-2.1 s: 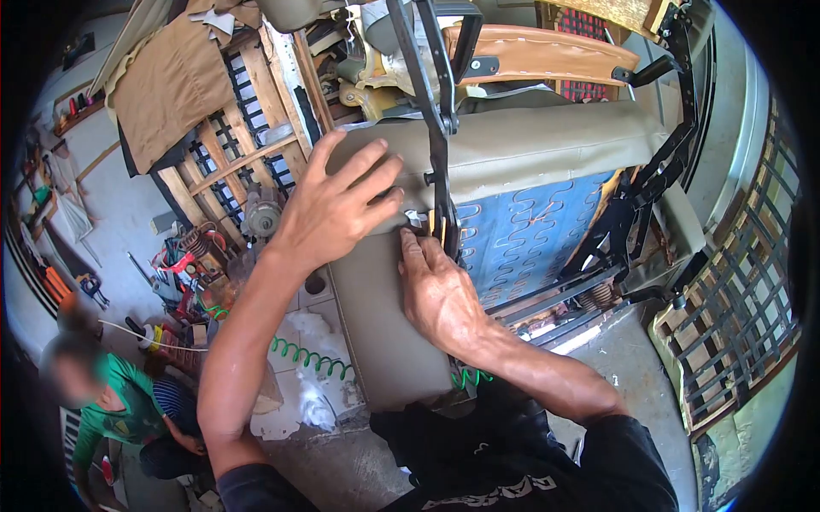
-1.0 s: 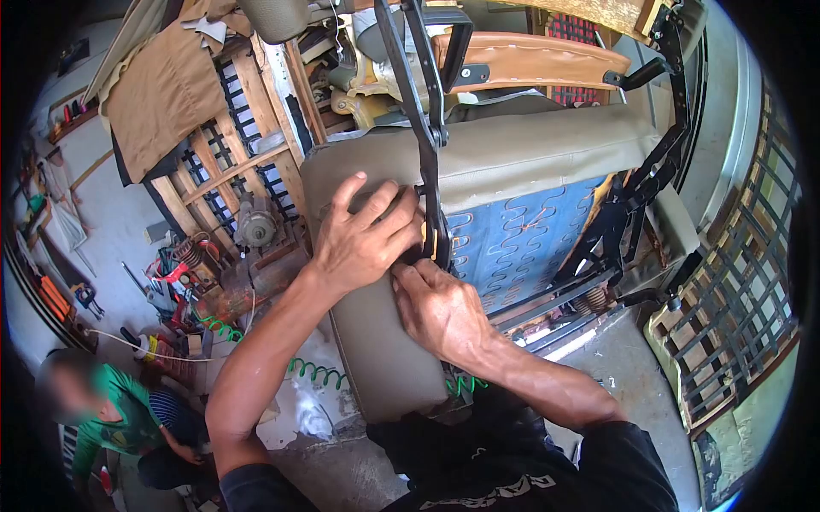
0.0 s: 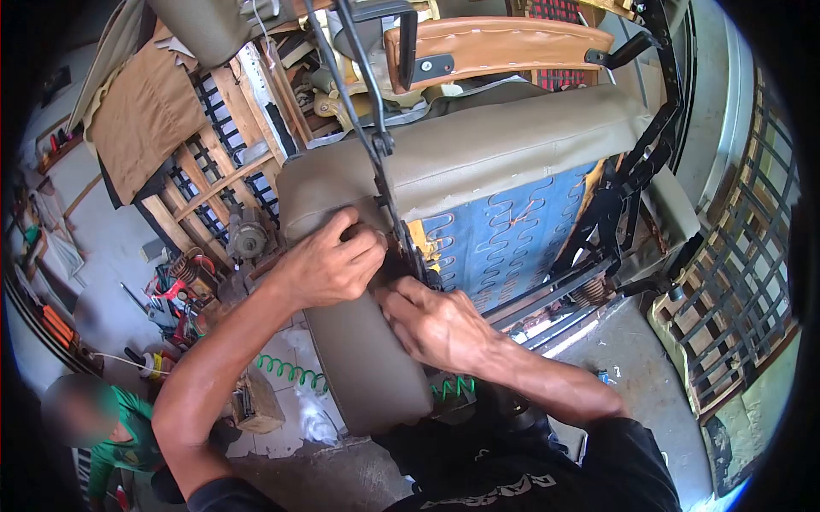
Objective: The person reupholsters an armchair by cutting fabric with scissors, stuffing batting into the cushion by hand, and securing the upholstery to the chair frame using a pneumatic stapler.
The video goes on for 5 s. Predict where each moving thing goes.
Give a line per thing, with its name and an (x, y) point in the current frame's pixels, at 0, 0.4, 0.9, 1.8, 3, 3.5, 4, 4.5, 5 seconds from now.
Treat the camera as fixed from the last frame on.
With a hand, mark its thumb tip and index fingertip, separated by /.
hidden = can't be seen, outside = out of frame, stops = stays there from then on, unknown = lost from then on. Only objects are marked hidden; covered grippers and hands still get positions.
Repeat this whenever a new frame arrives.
blue pneumatic stapler: (603, 378) (603, 378) (603, 378) (608, 374) (544, 370) (415, 296) (381, 275) (389, 269) (390, 270)
left hand: (360, 264)/(365, 249) (356, 269)/(365, 247) (348, 279)/(351, 259) (355, 282)/(369, 251) (350, 272)/(352, 252) (353, 280)/(354, 263) (351, 274)/(352, 252) stops
right hand: (399, 315)/(387, 296) (562, 358)/(555, 357) (583, 382)/(584, 393) (573, 378)/(571, 386) (489, 428)/(491, 383) (406, 318)/(411, 303) (401, 300)/(413, 288) (394, 290)/(407, 271) (394, 295)/(405, 276)

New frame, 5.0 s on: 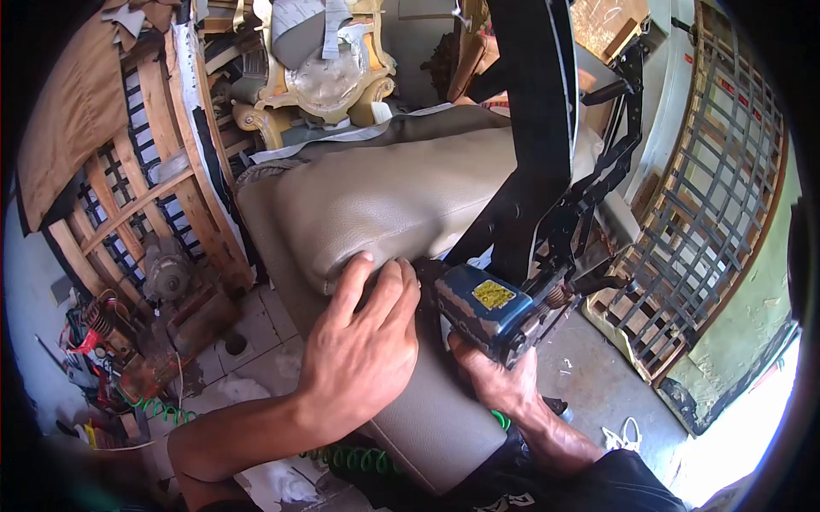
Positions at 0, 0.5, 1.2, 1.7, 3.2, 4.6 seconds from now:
blue pneumatic stapler: (484, 310) (461, 305) (461, 312) (459, 316) (468, 320) (454, 312)
left hand: (404, 322)/(393, 286) (361, 283)/(387, 227) (356, 269)/(391, 248) (352, 263)/(388, 249) (361, 265)/(390, 250) (364, 264)/(375, 224)
right hand: (453, 337)/(456, 313) (447, 346)/(449, 326) (443, 353)/(448, 334) (442, 358)/(444, 338) (438, 358)/(443, 336) (436, 357)/(439, 345)

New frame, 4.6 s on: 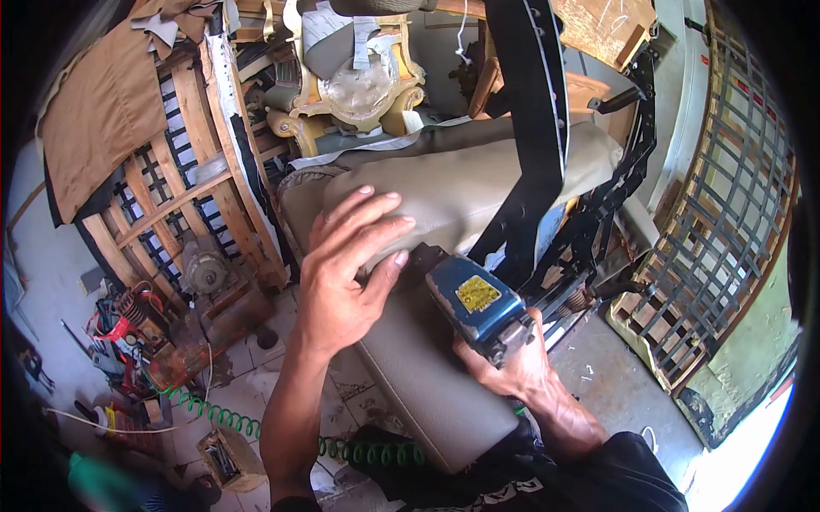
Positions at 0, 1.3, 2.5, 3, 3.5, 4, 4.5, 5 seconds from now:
blue pneumatic stapler: (474, 302) (488, 308) (663, 363) (685, 362) (682, 354) (589, 273) (541, 255) (560, 252)
left hand: (396, 256)/(407, 221) (395, 260)/(398, 226) (422, 249)/(422, 183) (340, 166)/(347, 178) (329, 205)/(323, 183) (579, 205)/(593, 170) (517, 217)/(538, 155) (518, 217)/(538, 154)
right hand: (457, 341)/(460, 331) (455, 347)/(463, 329) (652, 391)/(622, 378) (684, 382)/(670, 363) (687, 358)/(674, 341) (575, 297)/(577, 278) (538, 283)/(541, 249) (557, 275)/(560, 250)

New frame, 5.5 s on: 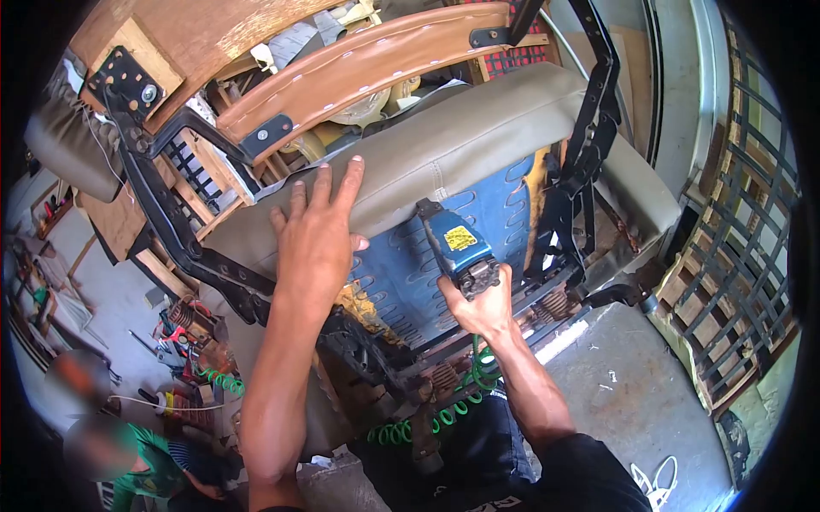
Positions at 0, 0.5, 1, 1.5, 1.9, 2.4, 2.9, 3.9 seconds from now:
blue pneumatic stapler: (459, 247) (399, 284) (377, 290) (349, 315) (457, 310) (566, 341) (675, 147) hidden
right hand: (440, 275)/(447, 264) (391, 316)/(398, 296) (363, 325)/(371, 293) (330, 342)/(335, 307) (399, 359)/(405, 336) (517, 350)/(517, 366) unknown

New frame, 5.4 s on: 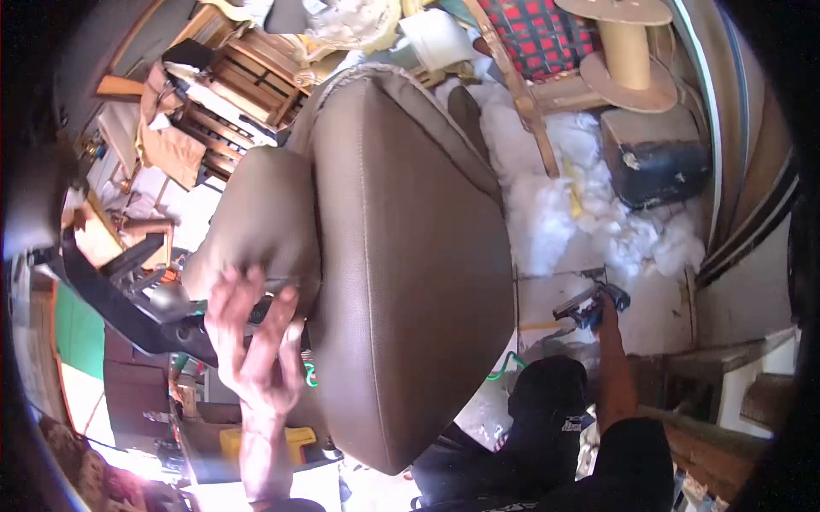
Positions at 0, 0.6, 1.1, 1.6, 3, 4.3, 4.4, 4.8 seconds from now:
blue pneumatic stapler: (593, 305) (574, 319) (580, 315) (586, 310) stops
left hand: (296, 320)/(286, 288) (303, 310)/(299, 291) (299, 300)/(274, 283) (291, 309)/(278, 303) (285, 314)/(275, 307) (257, 321)/(269, 311) (248, 389)/(253, 386) (291, 320)/(274, 303)
right hand: (603, 286)/(594, 290) (595, 308)/(583, 327) (267, 183)/(289, 158) (192, 241)/(202, 183) (307, 296)/(210, 248) (295, 287)/(207, 202) (293, 289)/(203, 204) (286, 308)/(209, 208)

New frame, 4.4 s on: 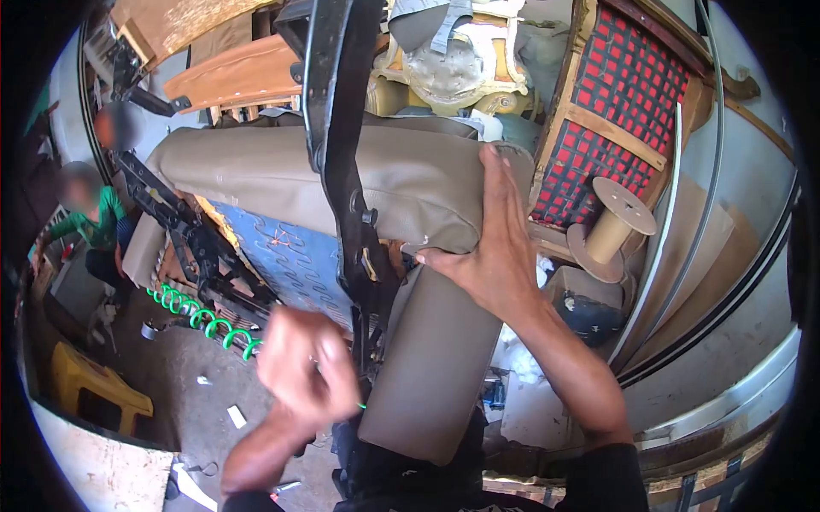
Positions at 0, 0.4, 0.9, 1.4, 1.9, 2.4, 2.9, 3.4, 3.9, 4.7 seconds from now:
wad of white batting: (568, 361) (568, 361) (568, 361) (568, 361) (540, 362) (540, 387) (563, 437) (582, 417) (462, 449) (440, 411)
left hand: (332, 328)/(337, 327) (427, 277)/(415, 253) (438, 254)/(414, 242) (432, 258)/(418, 241) (420, 226)/(427, 215) (470, 284)/(432, 244) (516, 510)/(534, 458) (229, 484)/(228, 473) (304, 471)/(284, 432) (390, 417)/(409, 373)
right hand: (432, 253)/(495, 144) (471, 265)/(495, 151) (471, 129)/(463, 147) (551, 205)/(548, 194) (507, 366)/(522, 351) (558, 354)/(560, 352) (616, 415)/(604, 360) (653, 372)/(642, 340) (556, 391)/(565, 386) (459, 425)/(445, 402)

